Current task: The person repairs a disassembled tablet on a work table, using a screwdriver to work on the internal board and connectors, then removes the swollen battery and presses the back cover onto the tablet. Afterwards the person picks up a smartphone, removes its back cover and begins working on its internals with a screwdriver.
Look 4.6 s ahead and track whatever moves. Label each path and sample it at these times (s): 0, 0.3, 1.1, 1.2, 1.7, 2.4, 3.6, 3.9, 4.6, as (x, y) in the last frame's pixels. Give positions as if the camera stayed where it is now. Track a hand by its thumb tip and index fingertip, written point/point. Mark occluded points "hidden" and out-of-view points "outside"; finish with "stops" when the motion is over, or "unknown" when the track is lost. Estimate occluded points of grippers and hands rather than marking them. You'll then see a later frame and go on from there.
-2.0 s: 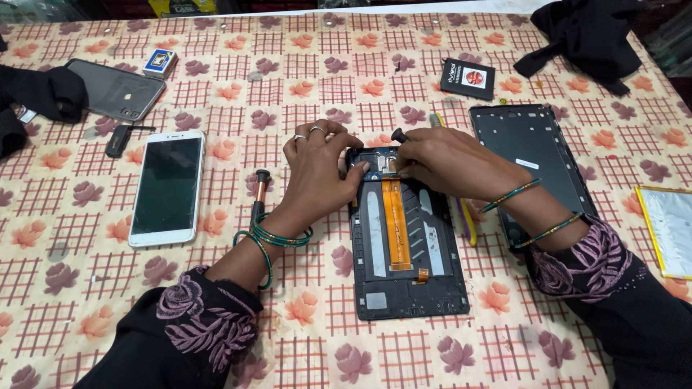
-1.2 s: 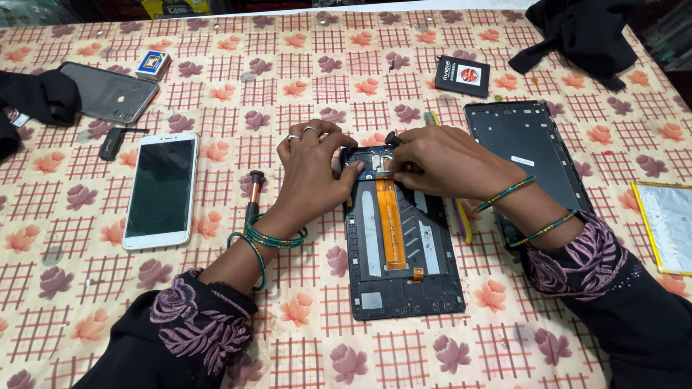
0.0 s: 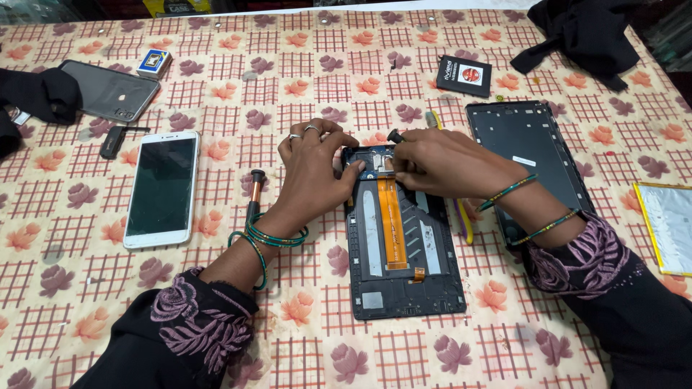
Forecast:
green and black precision screwdriver: (399, 140) (405, 132) (399, 149) (398, 152) (408, 130) (395, 142) stops

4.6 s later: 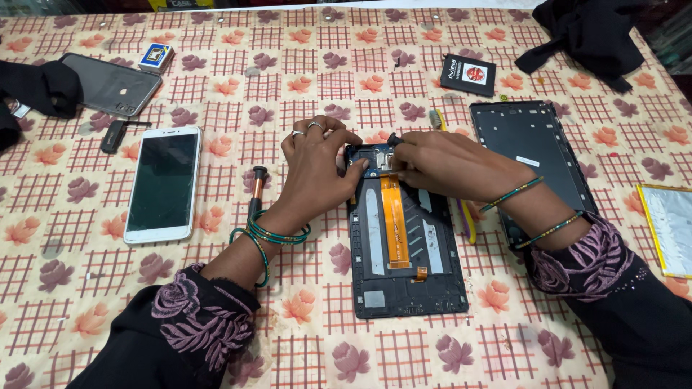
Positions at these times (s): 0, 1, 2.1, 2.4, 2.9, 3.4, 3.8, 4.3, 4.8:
green and black precision screwdriver: (397, 144) (401, 136) (463, 191) (463, 191) (463, 191) (463, 191) (463, 191) (463, 191) (456, 157)
right hand: (404, 176)/(404, 169) (407, 171)/(402, 162) (416, 167)/(415, 158) (407, 171)/(404, 164) (409, 171)/(404, 166) (406, 171)/(404, 166) (423, 135)/(415, 126) (453, 157)/(459, 133) (452, 147)/(462, 105)

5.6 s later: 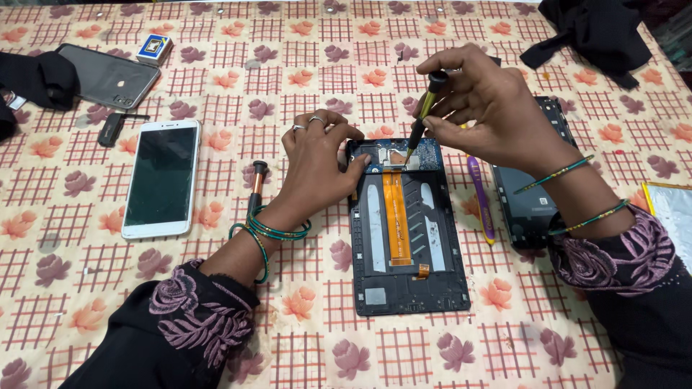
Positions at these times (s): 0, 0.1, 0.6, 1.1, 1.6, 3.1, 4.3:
green and black precision screwdriver: (422, 119) (420, 119) (417, 122) (416, 123) (411, 130) (433, 153) (422, 135)
right hand: (426, 125)/(425, 72) (426, 125)/(424, 72) (425, 128)/(422, 74) (425, 127)/(420, 76) (415, 132)/(398, 84) (443, 126)/(437, 110) (416, 169)/(408, 160)

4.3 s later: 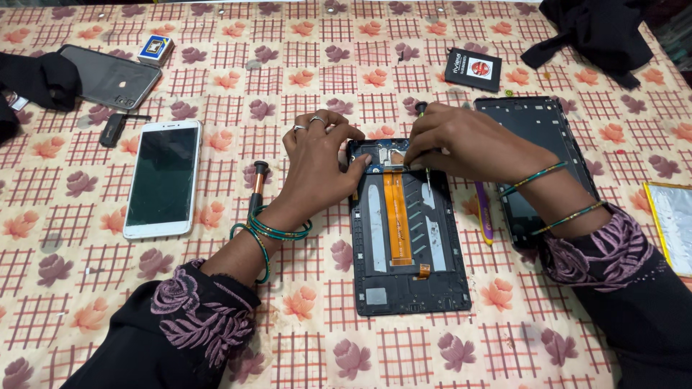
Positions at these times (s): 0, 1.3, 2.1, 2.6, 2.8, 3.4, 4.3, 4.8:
green and black precision screwdriver: (424, 135) (421, 121) (403, 124) (398, 129) (395, 133) (396, 135) (424, 112) (422, 119)
right hand: (417, 169)/(409, 160) (406, 169)/(415, 160) (408, 169)/(415, 154) (408, 169)/(414, 155) (411, 170)/(419, 157) (409, 170)/(417, 159) (428, 124)/(420, 78) (425, 121)/(421, 65)

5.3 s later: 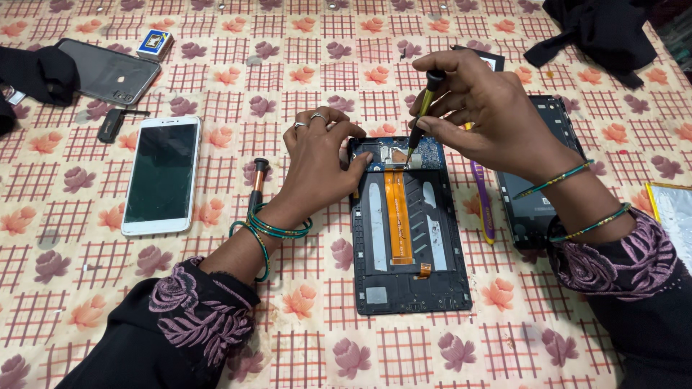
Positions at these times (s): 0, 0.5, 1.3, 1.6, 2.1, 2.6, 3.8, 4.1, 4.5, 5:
green and black precision screwdriver: (421, 119) (419, 121) (410, 134) (414, 136) (416, 133) (417, 134) (417, 137) (417, 137) (416, 137) (414, 127)
right hand: (423, 123)/(420, 68) (423, 125)/(417, 68) (411, 124)/(395, 85) (414, 119)/(401, 88) (415, 113)/(402, 94) (416, 112)/(409, 83) (416, 109)/(417, 98) (415, 110)/(414, 94) (419, 112)/(418, 101) (425, 104)/(412, 90)

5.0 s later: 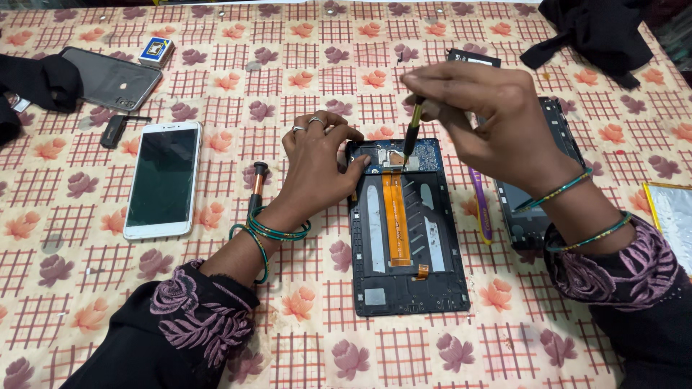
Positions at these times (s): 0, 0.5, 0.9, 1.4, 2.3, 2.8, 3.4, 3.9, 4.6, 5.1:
green and black precision screwdriver: (413, 130) (414, 131) (414, 131) (419, 137) (417, 143) (409, 138) (417, 145) (418, 143) (410, 138) (425, 132)
right hand: (423, 107)/(410, 93) (420, 109)/(413, 105) (421, 108)/(410, 97) (415, 114)/(415, 102) (417, 119)/(418, 104) (415, 119)/(411, 101) (413, 140)/(434, 111) (402, 122)/(413, 108) (400, 150)/(390, 102) (411, 149)/(412, 96)

